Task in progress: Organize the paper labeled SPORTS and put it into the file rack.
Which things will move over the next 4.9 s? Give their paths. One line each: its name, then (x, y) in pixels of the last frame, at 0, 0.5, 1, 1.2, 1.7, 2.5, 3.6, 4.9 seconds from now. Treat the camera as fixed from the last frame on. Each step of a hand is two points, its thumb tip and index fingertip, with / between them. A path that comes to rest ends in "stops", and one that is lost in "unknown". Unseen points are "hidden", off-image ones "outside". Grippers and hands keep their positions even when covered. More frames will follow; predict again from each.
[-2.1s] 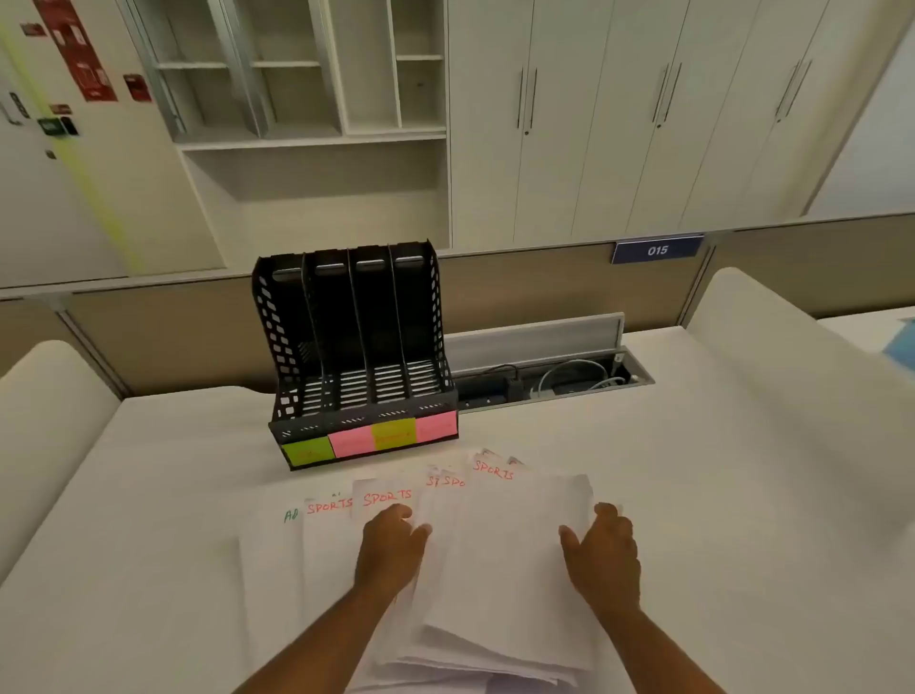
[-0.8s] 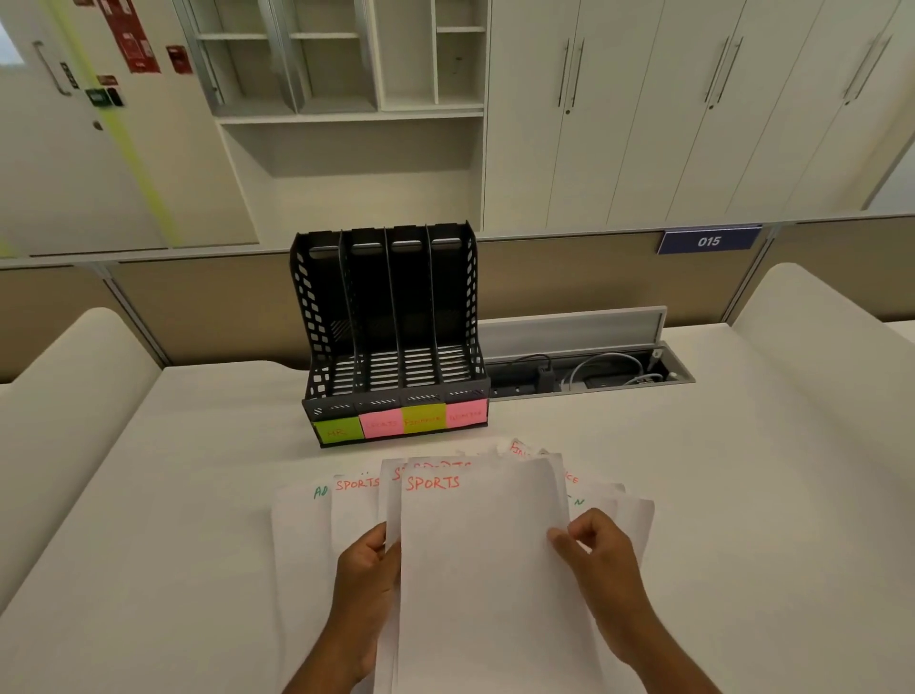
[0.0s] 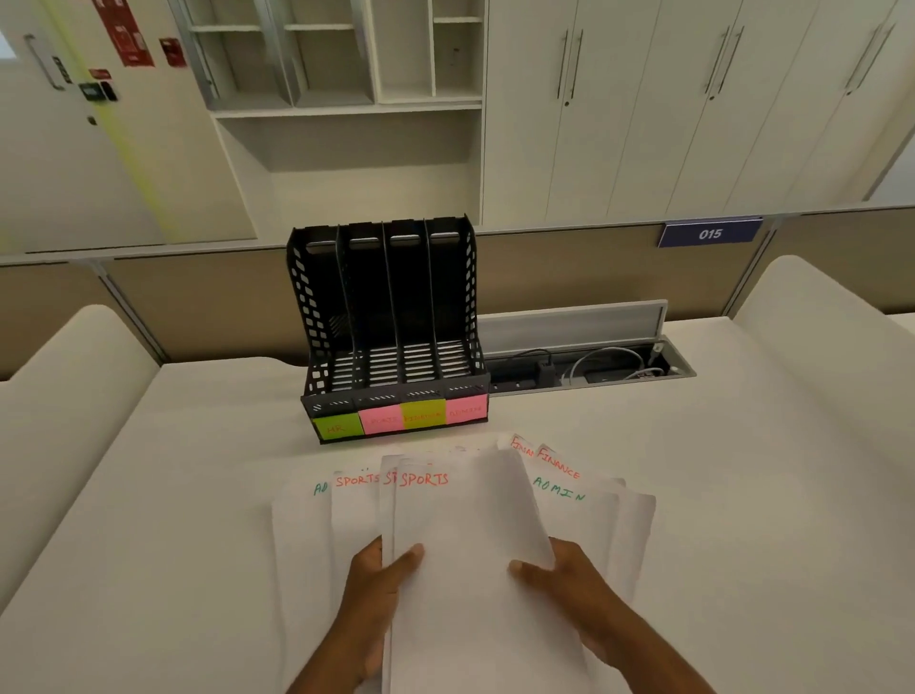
stack of papers labeled SPORTS: (479, 575) (548, 551) (537, 559) (536, 556) (538, 560) (565, 566) (510, 547) (543, 557)
left hand: (416, 545)/(422, 539) (411, 501)/(377, 488) (406, 491)/(403, 496) (410, 479)/(415, 473) (452, 493)/(470, 487) (414, 507)/(408, 503) (446, 451)/(447, 458) (348, 509)/(332, 508)
right hand: (512, 562)/(509, 554) (589, 538)/(585, 534) (574, 542)/(573, 534) (571, 532)/(569, 521) (571, 548)/(586, 506) (599, 570)/(597, 548) (561, 535)/(555, 523) (590, 544)/(579, 540)

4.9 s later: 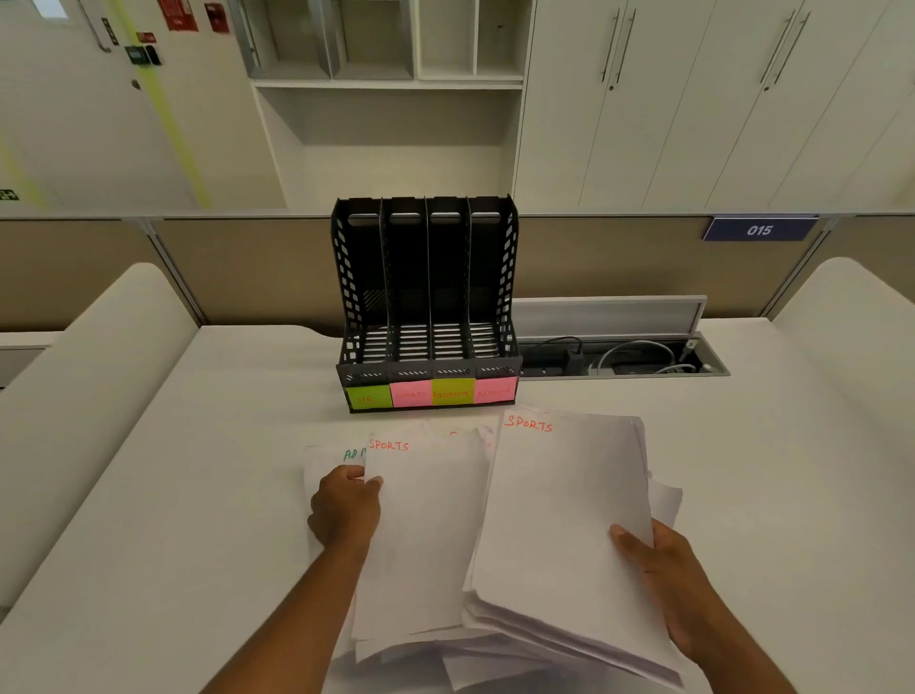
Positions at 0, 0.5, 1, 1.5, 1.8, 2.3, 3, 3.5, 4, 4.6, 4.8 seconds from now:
stack of papers labeled SPORTS: (569, 537) (538, 513) (505, 495) (474, 474) (484, 443) (518, 430) (527, 460) (486, 399) (447, 245) (404, 268) (407, 277)
left hand: (378, 476)/(362, 474) (390, 428)/(398, 431) (452, 430)/(449, 407) (421, 413)/(426, 404) (430, 426)/(444, 426) (478, 462)/(479, 453) (468, 468)/(468, 487) (439, 385)/(404, 361) (444, 276)/(441, 276) (418, 280)/(434, 297) (403, 267)/(428, 299)
right hand: (617, 529)/(606, 524) (591, 499)/(579, 491) (557, 469)/(554, 452) (531, 487)/(522, 474) (547, 454)/(535, 449) (521, 478)/(531, 446) (553, 479)/(548, 468) (533, 385)/(522, 400) (458, 279)/(463, 261) (408, 295)/(421, 266) (404, 312)/(410, 281)

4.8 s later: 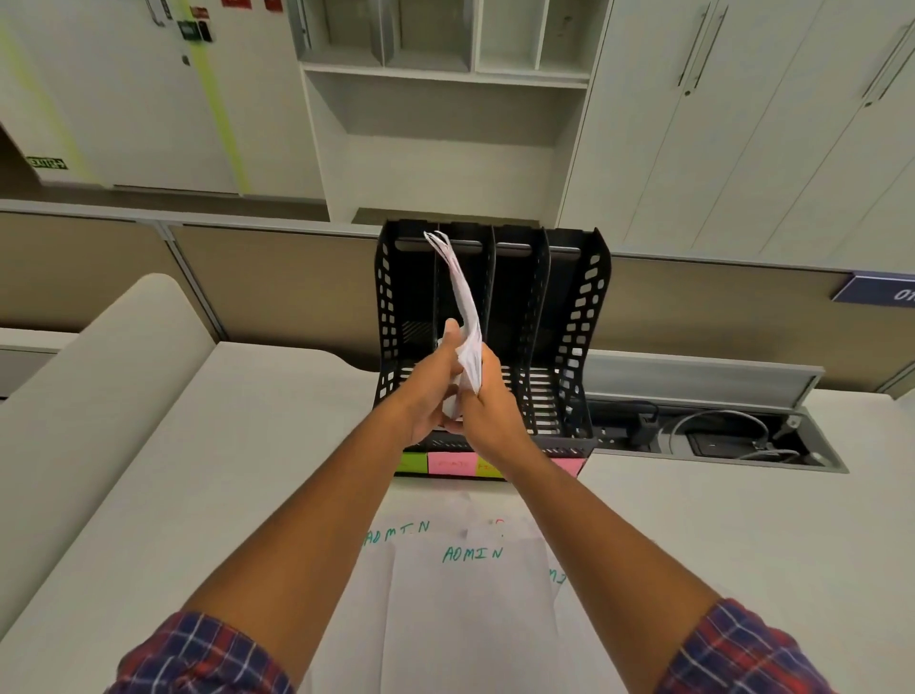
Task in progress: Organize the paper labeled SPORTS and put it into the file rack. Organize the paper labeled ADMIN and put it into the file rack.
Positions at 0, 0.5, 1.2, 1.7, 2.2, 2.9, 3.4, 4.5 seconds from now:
stack of papers labeled SPORTS: (463, 326) (462, 357) (442, 362) stops
stack of papers labeled ADMIN: (472, 620) (472, 620) (472, 620) (472, 620) (467, 627) (430, 610) (468, 641) (432, 645)
left hand: (463, 322)/(486, 355) (445, 340)/(462, 367) (401, 502)/(402, 510) (397, 629)/(377, 616) (387, 667)/(397, 655) (362, 647)/(380, 642) (416, 656)/(432, 657) outside/(383, 659)
right hand: (458, 378)/(467, 336) (473, 433)/(479, 398) (558, 587)/(574, 541) outside/(582, 647) outside/(572, 658) outside outside (643, 654)/(655, 644)

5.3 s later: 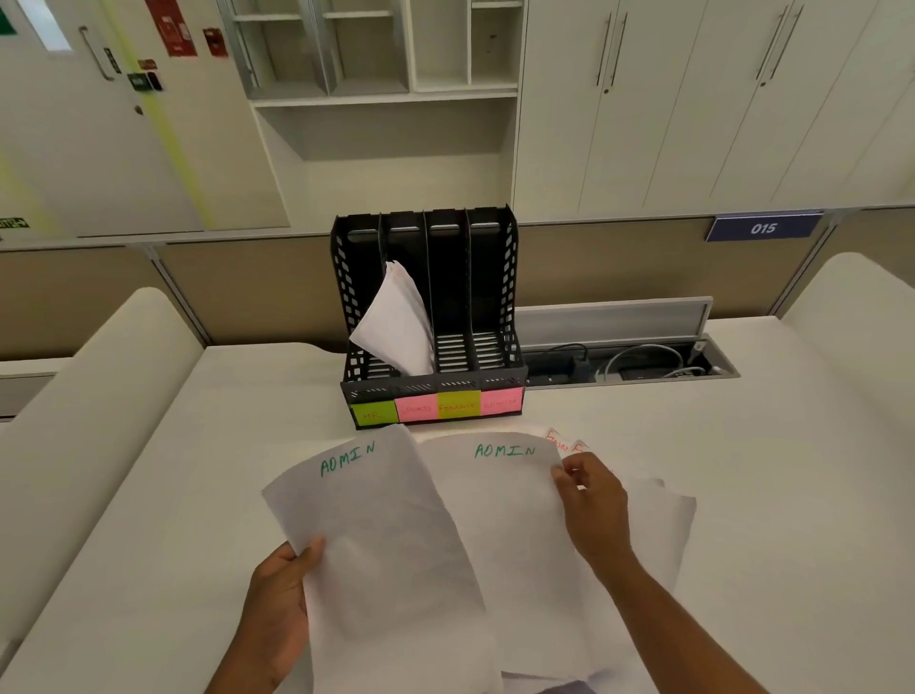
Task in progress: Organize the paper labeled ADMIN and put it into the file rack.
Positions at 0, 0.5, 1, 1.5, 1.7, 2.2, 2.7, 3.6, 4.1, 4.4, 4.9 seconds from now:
stack of papers labeled ADMIN: (389, 569) (425, 571) (378, 575) (383, 569) (405, 556) (471, 550) (532, 541) (562, 532) (490, 520) (523, 533) (517, 532)
left hand: (320, 542)/(334, 533) (360, 527)/(368, 523) (312, 551)/(292, 516) (310, 544)/(316, 527) (327, 523)/(338, 512) (399, 499)/(406, 488) (396, 496)/(395, 483) (288, 420)/(289, 420) (397, 424)/(385, 452) (456, 446)/(457, 452) (457, 456)/(429, 428)
right hand: (559, 469)/(559, 473) (483, 471)/(483, 482) (507, 504)/(524, 500) (495, 491)/(497, 505) (505, 482)/(498, 488) (531, 490)/(512, 502) (565, 531)/(563, 527) (598, 527)/(595, 521) (566, 520)/(562, 518) (580, 520)/(554, 530) (542, 525)/(545, 515)

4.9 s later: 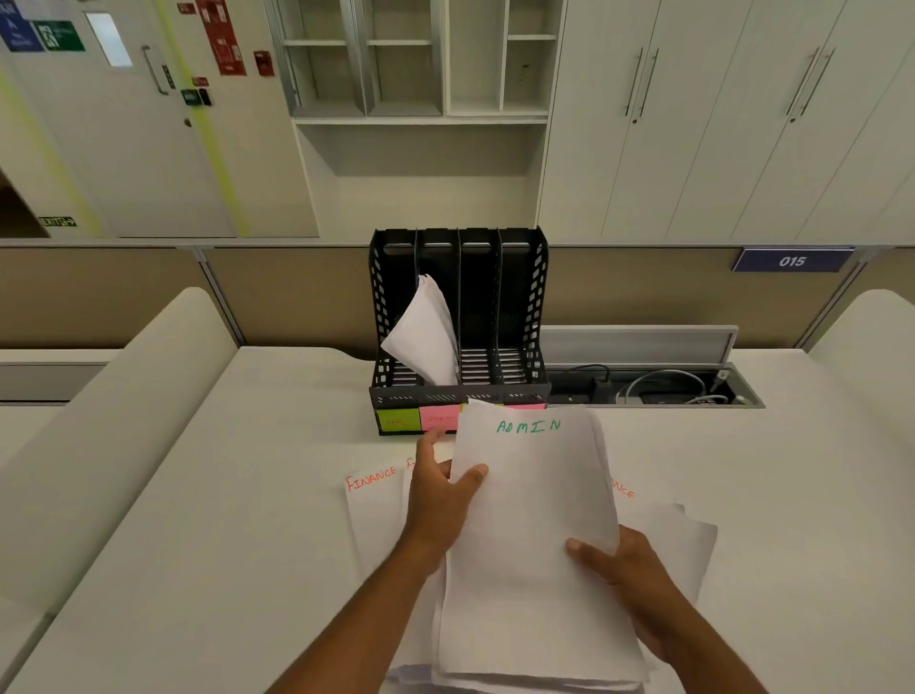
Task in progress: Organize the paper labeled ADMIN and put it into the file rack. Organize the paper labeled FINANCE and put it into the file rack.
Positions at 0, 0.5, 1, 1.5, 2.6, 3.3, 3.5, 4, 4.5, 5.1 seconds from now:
stack of papers labeled ADMIN: (538, 544) (524, 421) (510, 512) (521, 492) (553, 271) (519, 313) (525, 310) (519, 333) (509, 334) (509, 334)
left hand: (482, 465)/(456, 436) (502, 437)/(500, 419) (488, 511)/(482, 502) (471, 501)/(480, 496) (553, 281)/(552, 286) (531, 314)/(539, 322) (535, 317)/(542, 323) (513, 348)/(514, 345) (433, 502)/(423, 491) (455, 519)/(453, 512)
right hand: (564, 539)/(565, 530) (548, 465)/(551, 446) (531, 529)/(522, 521) (543, 513)/(539, 503) (569, 287)/(580, 267) (524, 326)/(524, 322) (531, 343)/(525, 331) (553, 408)/(563, 391) (563, 542)/(580, 529) (593, 553)/(583, 559)

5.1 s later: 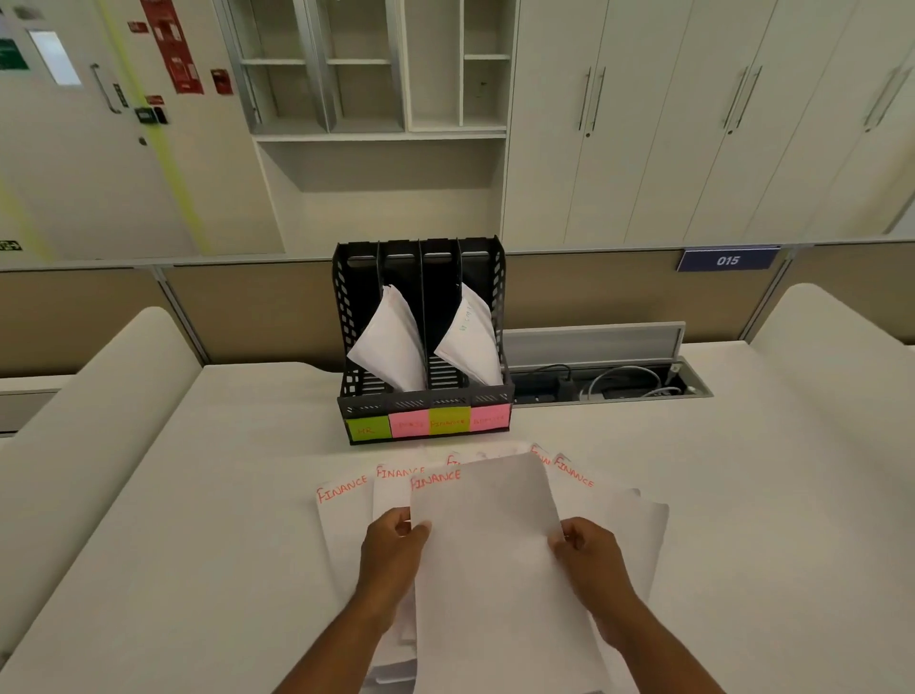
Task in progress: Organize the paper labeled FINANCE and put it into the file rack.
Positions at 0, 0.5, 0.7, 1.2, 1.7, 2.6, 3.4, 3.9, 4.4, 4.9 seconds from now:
stack of papers labeled FINANCE: (497, 575) (514, 591) (516, 589) (537, 588) (525, 581) (514, 598) (516, 574) (555, 559) (581, 557) (580, 564)
left hand: (425, 519)/(424, 512) (472, 528)/(476, 515) (476, 523)/(483, 516) (495, 512)/(505, 509) (486, 508)/(492, 500) (468, 516)/(475, 501) (477, 495)/(481, 482) (465, 492)/(462, 480) (463, 503)/(440, 491) (435, 452)/(438, 450)
right hand: (558, 540)/(548, 547) (648, 529)/(666, 529) (654, 533)/(673, 536) (656, 533)/(653, 534) (632, 519)/(624, 534) (650, 502)/(644, 512) (624, 501)/(596, 510) (606, 535)/(600, 534) (631, 538)/(625, 535) (633, 545)/(628, 542)

